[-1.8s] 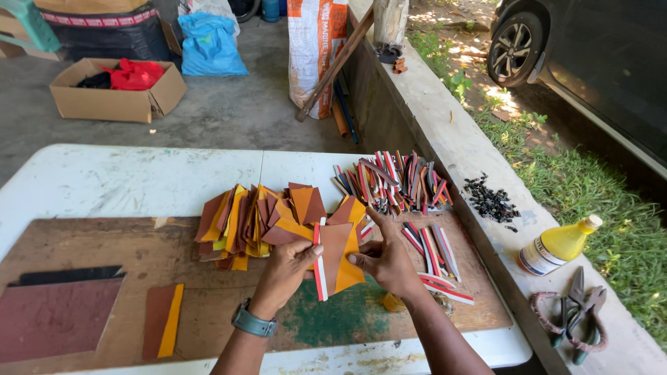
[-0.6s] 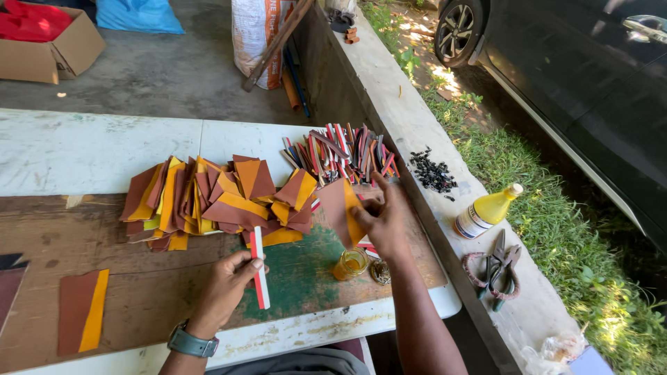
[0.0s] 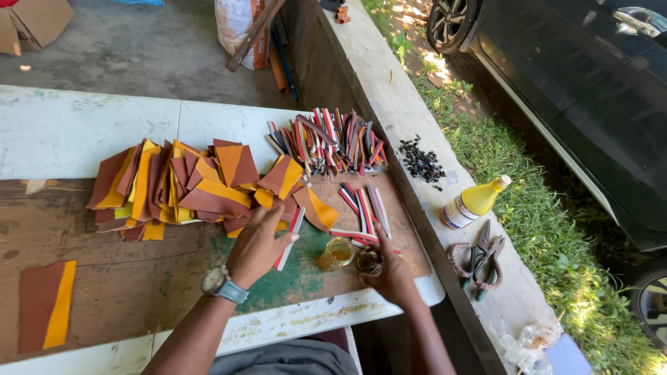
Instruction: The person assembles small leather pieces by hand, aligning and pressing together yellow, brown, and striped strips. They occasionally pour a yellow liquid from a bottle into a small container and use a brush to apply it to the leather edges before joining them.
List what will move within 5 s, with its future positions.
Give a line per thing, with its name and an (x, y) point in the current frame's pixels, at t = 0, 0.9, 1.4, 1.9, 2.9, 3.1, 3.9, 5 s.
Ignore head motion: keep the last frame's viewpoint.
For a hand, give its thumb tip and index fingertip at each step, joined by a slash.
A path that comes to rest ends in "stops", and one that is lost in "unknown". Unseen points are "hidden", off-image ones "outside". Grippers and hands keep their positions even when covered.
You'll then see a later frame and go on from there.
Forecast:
red and white striped strip: (290, 239) (294, 252) (294, 252) (294, 252) (266, 279) (267, 278) (308, 253) (308, 253)
brown and yellow leather piece: (47, 305) (47, 305) (47, 305) (49, 308) (243, 276) (246, 274) (243, 267) (280, 260)
red and white striped strip: (374, 262) (374, 262) (374, 262) (374, 262) (374, 262) (374, 262) (374, 262) (300, 261)
small glass glue jar: (336, 254) (404, 255) (423, 256) (415, 247) stops
glue-crusted jar lid: (369, 260) (421, 250) (442, 248) (428, 241) stops
left hand: (297, 244)/(287, 219) (258, 275)/(237, 224) (245, 225)/(197, 179) (46, 298)/(22, 285) (238, 265)/(236, 254) (240, 264)/(236, 255) (237, 263)/(236, 249) (275, 253)/(271, 243)
right hand: (364, 273)/(386, 219) (405, 261)/(442, 216) (426, 260)/(461, 227) (337, 271)/(341, 240) (279, 263)/(297, 222) (280, 262)/(297, 223) (380, 235)/(388, 206) (308, 268)/(326, 232)

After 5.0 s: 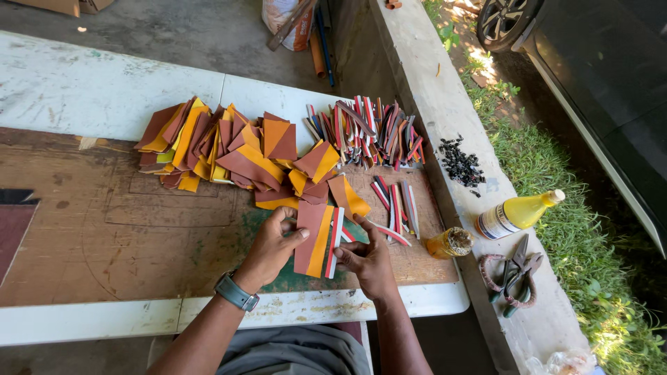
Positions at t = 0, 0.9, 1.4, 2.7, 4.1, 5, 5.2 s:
brown and yellow leather piece: (314, 239) (312, 236) (311, 237) (311, 237) (310, 239) (283, 247) (271, 245)
red and white striped strip: (335, 242) (332, 240) (330, 240) (331, 241) (329, 242) (303, 251) (294, 250)
left hand: (307, 232)/(304, 222) (305, 230)/(302, 222) (305, 230)/(302, 221) (305, 231)/(303, 222) (304, 232)/(302, 217) (286, 243)/(284, 219) (275, 242)/(272, 222)
right hand: (338, 251)/(357, 219) (335, 248)/(353, 217) (333, 248)/(350, 217) (332, 250)/(349, 219) (332, 250)/(348, 219) (312, 254)/(323, 219) (305, 254)/(318, 220)

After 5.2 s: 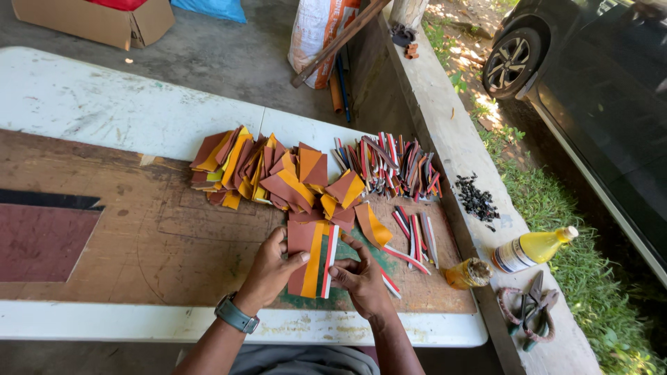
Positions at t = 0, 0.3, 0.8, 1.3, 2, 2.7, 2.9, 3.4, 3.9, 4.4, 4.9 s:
brown and yellow leather piece: (305, 257) (304, 261) (290, 258) (278, 271) (285, 268) (291, 258) (294, 258) (296, 254) (292, 262) (237, 255) (226, 265)
red and white striped strip: (329, 261) (324, 262) (321, 265) (311, 257) (303, 278) (317, 256) (318, 255) (312, 249) hidden hidden hidden
left hand: (308, 255)/(305, 238) (306, 257)/(303, 240) (292, 253)/(290, 236) (281, 269)/(281, 251) (287, 264)/(287, 244) (296, 254)/(295, 236) (298, 253)/(295, 237) (299, 252)/(301, 235) (293, 258)/(296, 242) (242, 252)/(240, 237) (232, 264)/(207, 237)
right hand: (333, 269)/(344, 239) (329, 268)/(339, 239) (336, 275)/(330, 236) (316, 259)/(319, 217) (304, 268)/(309, 208) (328, 269)/(333, 252) (324, 268)/(331, 253) (316, 270)/(313, 256) (307, 276)/(299, 262) (318, 270)/(320, 256) (314, 276)/(316, 261)

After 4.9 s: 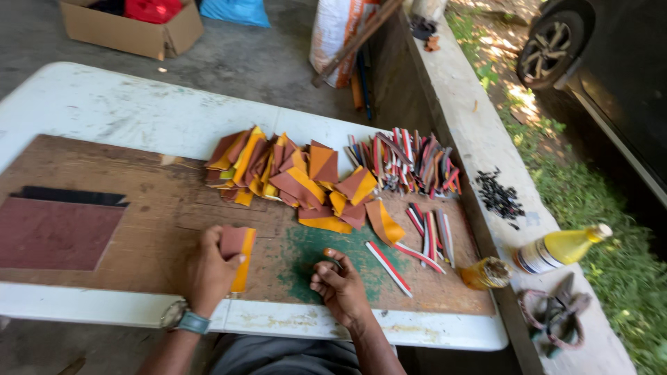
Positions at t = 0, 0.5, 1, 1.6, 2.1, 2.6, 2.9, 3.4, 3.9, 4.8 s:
red and white striped strip: (389, 269) (383, 257) (382, 260) (390, 254) (388, 257) (382, 258) (368, 262) (367, 261) (391, 256) (367, 263)
brown and yellow leather piece: (357, 185) (364, 182) (365, 187) (359, 184) (347, 250) (344, 252) (346, 254) (349, 255) (328, 237) (334, 270)
left hand: (243, 256)/(220, 230) (358, 190)/(350, 180) (351, 189)/(339, 183) (351, 195)/(342, 183) (347, 234)/(353, 215) (345, 255)/(337, 244) (346, 257)/(344, 251) (346, 256)/(343, 254) (324, 244)/(308, 214) (340, 267)/(331, 257)
right hand: (322, 269)/(326, 254) (384, 270)/(400, 244) (382, 259)/(397, 242) (392, 256)/(403, 240) (394, 257)/(406, 242) (386, 259)/(398, 240) (371, 262)/(385, 241) (374, 262)/(386, 241) (395, 259)/(409, 240) (373, 262)/(386, 241)

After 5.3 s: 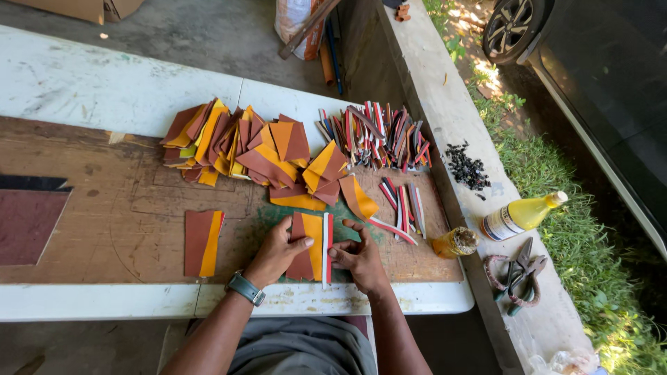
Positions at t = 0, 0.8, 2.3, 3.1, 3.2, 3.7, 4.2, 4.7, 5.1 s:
red and white striped strip: (327, 250) (344, 234) (337, 227) (324, 231) (323, 231) (322, 233) (327, 223) hidden hidden
brown and yellow leather piece: (306, 247) (307, 243) (298, 220) (307, 227) (306, 227) (304, 229) (309, 237) (311, 247) (301, 261)
left hand: (312, 241)/(311, 223) (302, 230)/(312, 224) (305, 234)/(305, 219) (307, 235)/(309, 220) (307, 236)/(309, 221) (305, 237)/(306, 225) (315, 245)/(318, 232) (313, 255)/(316, 252) (312, 259)/(311, 259)
right hand: (332, 251)/(345, 225) (361, 215)/(366, 179) (339, 235)/(353, 211) (329, 241)/(346, 214) (329, 241)/(346, 215) (327, 243)/(343, 216) (327, 245)/(343, 219) (327, 249)/(349, 218) (318, 261)/(339, 222)

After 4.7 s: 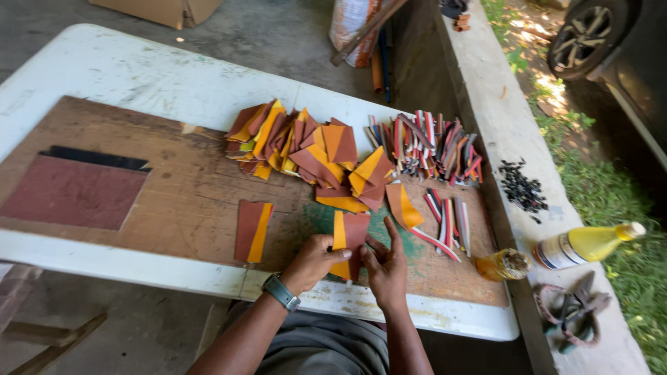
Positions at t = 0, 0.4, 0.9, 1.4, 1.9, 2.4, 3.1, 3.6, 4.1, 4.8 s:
brown and yellow leather piece: (349, 245) (339, 257) (232, 225) (246, 230) (248, 230) (255, 225) stops
brown and yellow leather piece: (372, 169) (372, 169) (372, 169) (372, 169) (372, 169) (378, 160) (367, 185) (356, 228) (346, 212) (356, 233)
red and white striped strip: (436, 243) (436, 243) (436, 243) (436, 243) (436, 243) (436, 243) (416, 230) (415, 230) (388, 245) (393, 242)
left hand: (350, 253)/(352, 251) (349, 257)/(347, 257) (240, 226)/(246, 215) (252, 229)/(255, 219) (253, 229)/(220, 189) (380, 176)/(365, 164) (353, 186)/(350, 168) (350, 229)/(355, 197) (342, 222)/(335, 205) (348, 235)/(347, 221)
right hand: (364, 249)/(388, 220) (355, 260)/(378, 223) (359, 264)/(382, 230) (359, 262)/(379, 232) (359, 262)/(378, 233) (376, 258)/(394, 233) (420, 235)/(442, 204) (428, 235)/(437, 209) (392, 246)/(405, 224) (396, 245)/(414, 223)

